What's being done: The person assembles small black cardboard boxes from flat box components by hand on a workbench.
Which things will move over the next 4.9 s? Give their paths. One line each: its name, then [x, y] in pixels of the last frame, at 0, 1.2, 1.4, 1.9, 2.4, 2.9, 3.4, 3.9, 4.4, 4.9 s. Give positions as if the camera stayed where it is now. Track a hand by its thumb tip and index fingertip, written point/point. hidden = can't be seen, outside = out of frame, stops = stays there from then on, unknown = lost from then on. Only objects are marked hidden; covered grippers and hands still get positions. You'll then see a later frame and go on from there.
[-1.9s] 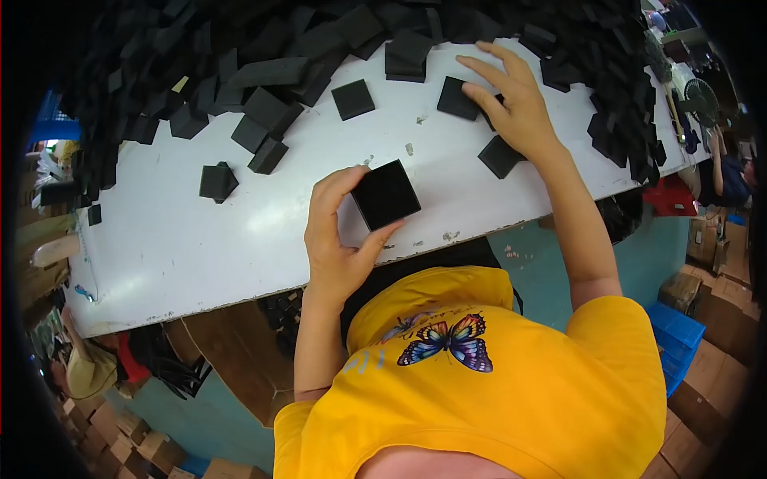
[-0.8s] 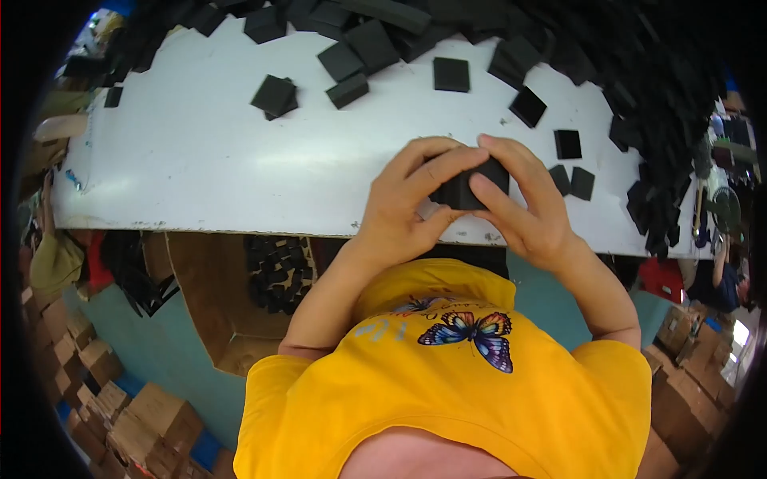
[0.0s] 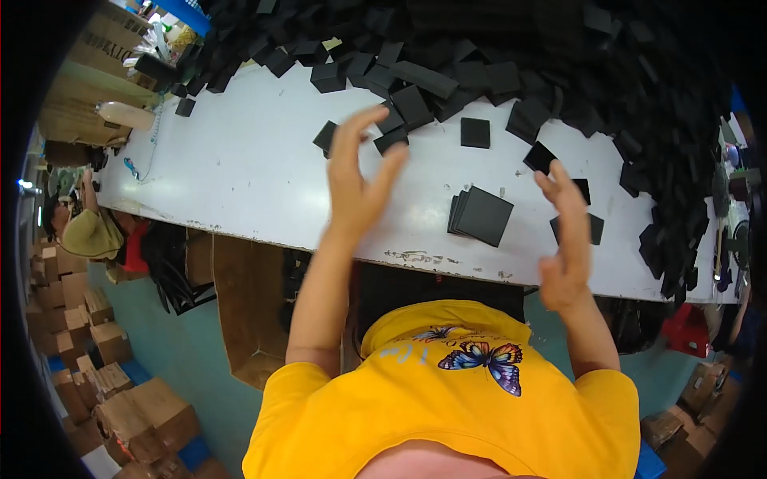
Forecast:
black box base: [411, 108] [484, 209] [486, 214] [484, 212] [482, 206] [477, 206] [485, 208] [468, 210] [463, 208] [469, 210]
black foam insert: [476, 133] [529, 136] [487, 196] [488, 206] [479, 204] [471, 204] [484, 208] hidden hidden hidden
black box lid: hidden hidden hidden hidden [638, 182] [635, 180] [582, 169] [491, 206] [482, 206] [493, 204]
black foam insert: [579, 192] [579, 192] [579, 192] [579, 192] [579, 191] [569, 170] stops
left hand: [407, 152]/[384, 114] [480, 244]/[470, 170] [477, 243]/[463, 164] [484, 240]/[479, 204] [483, 238]/[459, 161] [480, 236]/[450, 157] [482, 241]/[457, 160] [484, 239]/[481, 164] [475, 239]/[494, 209] [415, 126]/[397, 81]
right hand: [535, 253]/[550, 193] [536, 135]/[531, 108] [507, 190]/[508, 177] [495, 193]/[498, 171] [566, 202]/[586, 187] [642, 184]/[652, 174] [597, 164]/[584, 148] [495, 198]/[484, 169] [493, 216]/[490, 169] [584, 212]/[587, 166]

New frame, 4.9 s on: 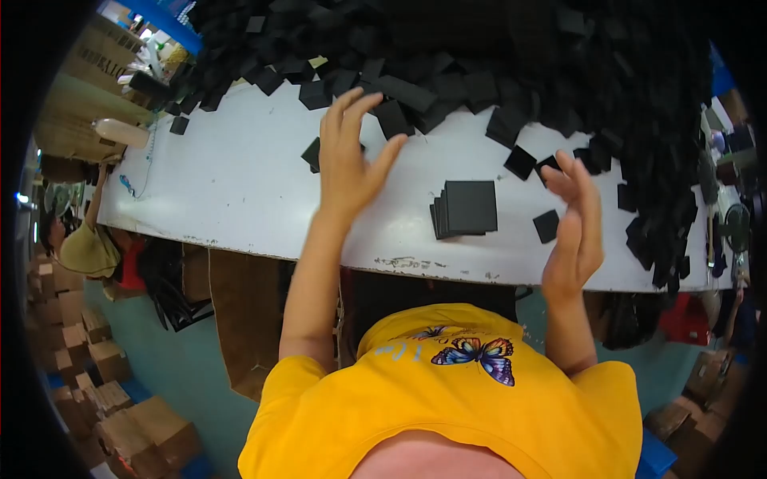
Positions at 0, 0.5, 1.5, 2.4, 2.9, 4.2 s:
black box base: [393, 120] [347, 127] [453, 205] [471, 205] [450, 207] hidden
black foam insert: [520, 163] [520, 161] [465, 199] [471, 205] hidden hidden
black box lid: hidden hidden hidden [530, 164] [475, 205] [459, 212]
left hand: [396, 138]/[377, 97] [371, 147]/[325, 122] [478, 237]/[469, 221] [477, 237]/[443, 154] [473, 238]/[453, 155] [402, 141]/[395, 129]
right hand: [557, 206]/[557, 162] [524, 176]/[530, 161] [493, 265]/[490, 207] [552, 143]/[513, 129] [470, 197]/[466, 166] [562, 195]/[566, 170]

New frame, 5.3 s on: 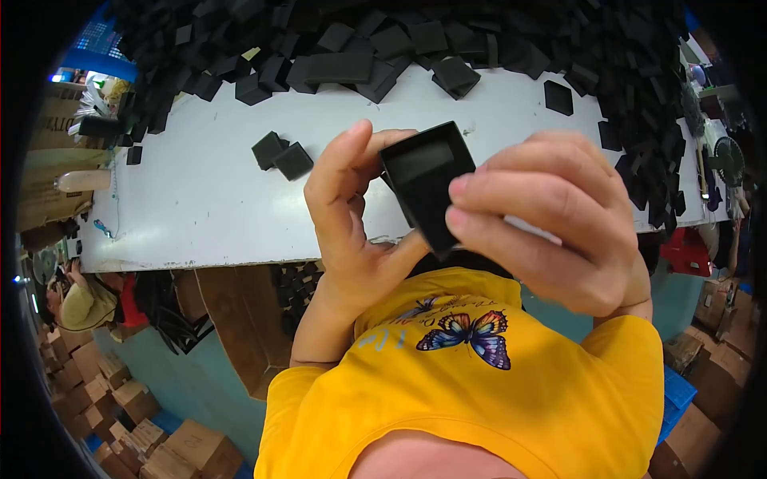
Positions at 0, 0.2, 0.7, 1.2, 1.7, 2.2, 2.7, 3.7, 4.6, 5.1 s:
black box base: [424, 162] [430, 172] [423, 169] [429, 169] [417, 192] [413, 203] hidden hidden hidden hidden
black foam insert: [434, 204] [428, 175] [425, 167] [430, 170] hidden hidden hidden hidden hidden hidden
black box lid: [558, 98] [558, 98] [567, 98] [550, 103] [435, 139] [422, 177] [421, 181] [389, 151] hidden hidden
small black box: [294, 162] [294, 162] [294, 162] [294, 162] [294, 162] [294, 162] [294, 162] [294, 162] [294, 163] [331, 143]
left hand: [455, 219]/[363, 121] [457, 218]/[388, 141] [457, 204]/[419, 185] [459, 207]/[376, 127] [457, 214]/[382, 107] [443, 220]/[410, 125] [456, 210]/[436, 126] [406, 217]/[385, 187] [271, 171]/[234, 155] [344, 155]/[317, 123]
right hand: [493, 242]/[466, 223] [469, 241]/[451, 201] [561, 120]/[571, 102] [579, 64]/[527, 58] [373, 95]/[406, 105] [422, 202]/[386, 135] [406, 253]/[396, 117] [403, 206]/[398, 175] [423, 174]/[410, 157] [441, 175]/[430, 164]

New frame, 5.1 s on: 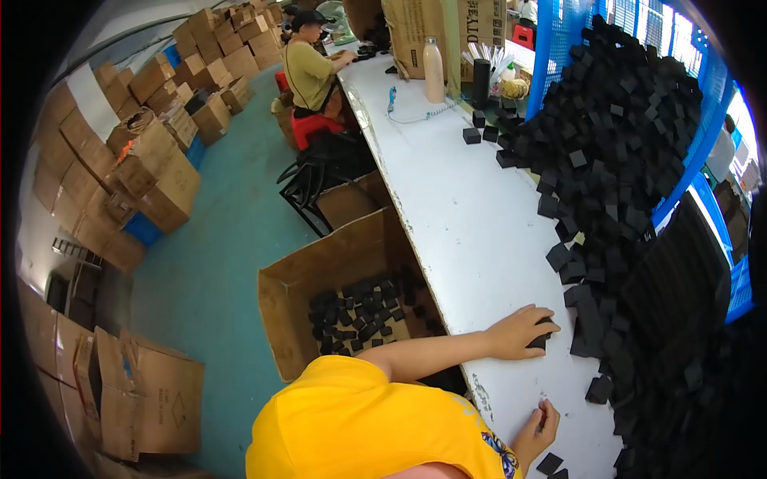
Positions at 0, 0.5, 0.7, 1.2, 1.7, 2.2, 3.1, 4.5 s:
small black box: [539, 335] [540, 336] [540, 335] [541, 336] [541, 336] [547, 337] [569, 372] [569, 372]
black box base: hidden hidden hidden hidden hidden hidden [577, 247] [527, 399]
black foam insert: hidden hidden hidden hidden hidden hidden [607, 389] [561, 415]
left hand: [538, 350]/[556, 325] [538, 355]/[556, 329] [538, 354]/[556, 329] [538, 355]/[556, 330] [539, 357]/[557, 332] [541, 357]/[562, 328] [581, 263]/[585, 247] [509, 406]/[534, 394]
right hand: [540, 414]/[544, 404] [540, 414]/[544, 405] [539, 415]/[543, 405] [538, 412]/[544, 403] [539, 415]/[543, 404] [540, 412]/[544, 402] [545, 412]/[549, 405] [567, 422]/[576, 416]

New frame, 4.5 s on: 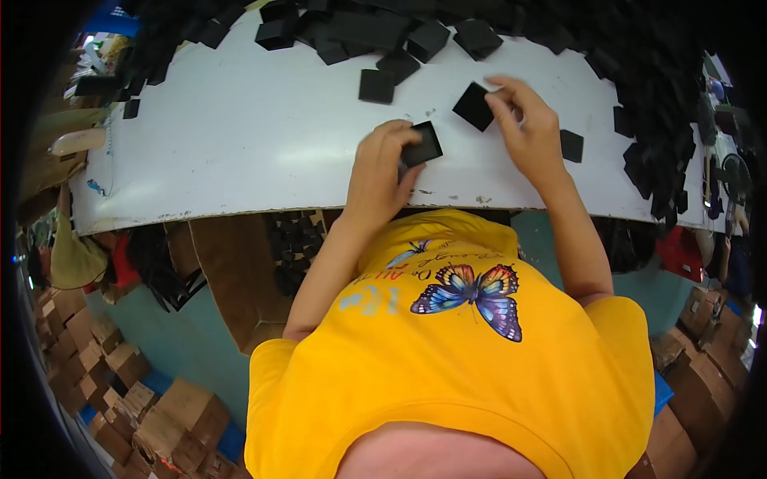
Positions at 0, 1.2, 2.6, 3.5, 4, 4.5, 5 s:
black box base: [419, 144] [445, 146] [430, 151] hidden hidden hidden hidden
black foam insert: [476, 105] [444, 146] hidden hidden hidden hidden hidden
black box lid: hidden [615, 64] [445, 142] [454, 139] hidden hidden hidden
black box base: [427, 41] [427, 41] [427, 41] [427, 56] [459, 132] [453, 136] [452, 129]
black foam insert: [477, 37] [477, 37] [477, 37] [473, 36] [497, 62] [455, 131] [448, 129]
left hand: [418, 168]/[414, 134] [445, 170]/[441, 137] [446, 170]/[452, 114] [432, 81]/[431, 40] [459, 161]/[451, 105] [453, 158]/[442, 107] [456, 157]/[458, 144]
right hand: [488, 107]/[487, 90] [605, 70]/[612, 58] [454, 126]/[456, 120] [483, 52]/[481, 33] [522, 55]/[507, 51] [467, 113]/[461, 103] [528, 85]/[535, 79]

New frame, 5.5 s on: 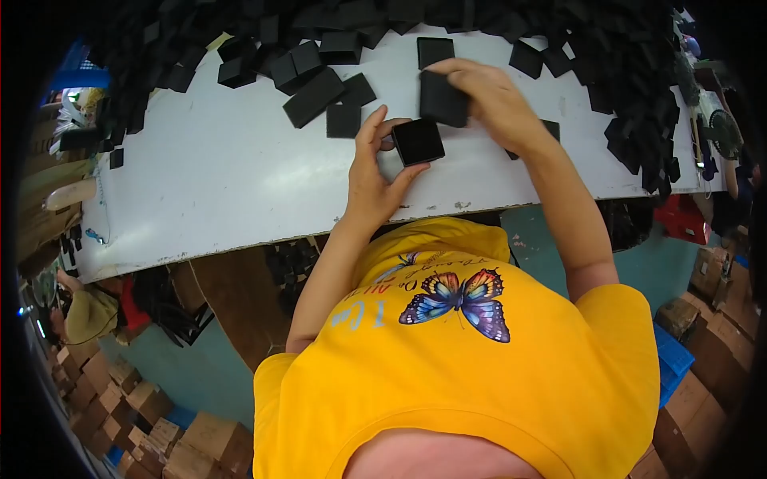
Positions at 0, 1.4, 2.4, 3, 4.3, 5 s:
black box lid: [443, 98] [419, 140] hidden hidden hidden hidden
black box base: hidden [279, 71] [427, 145] [419, 141] [402, 145] [398, 140]
black foam insert: hidden hidden [473, 75] [419, 137] hidden hidden
black box lid: hidden hidden hidden [536, 56] [413, 136] [424, 129]
left hand: [425, 167]/[385, 109] [288, 85]/[278, 52] [437, 173]/[407, 104] [427, 164]/[412, 133] [428, 160]/[408, 97] [429, 161]/[385, 76]
right hand: [455, 79]/[427, 81] [414, 82]/[402, 59] [491, 81]/[480, 57] [422, 121]/[410, 107] [412, 140]/[408, 106] [421, 166]/[395, 120]

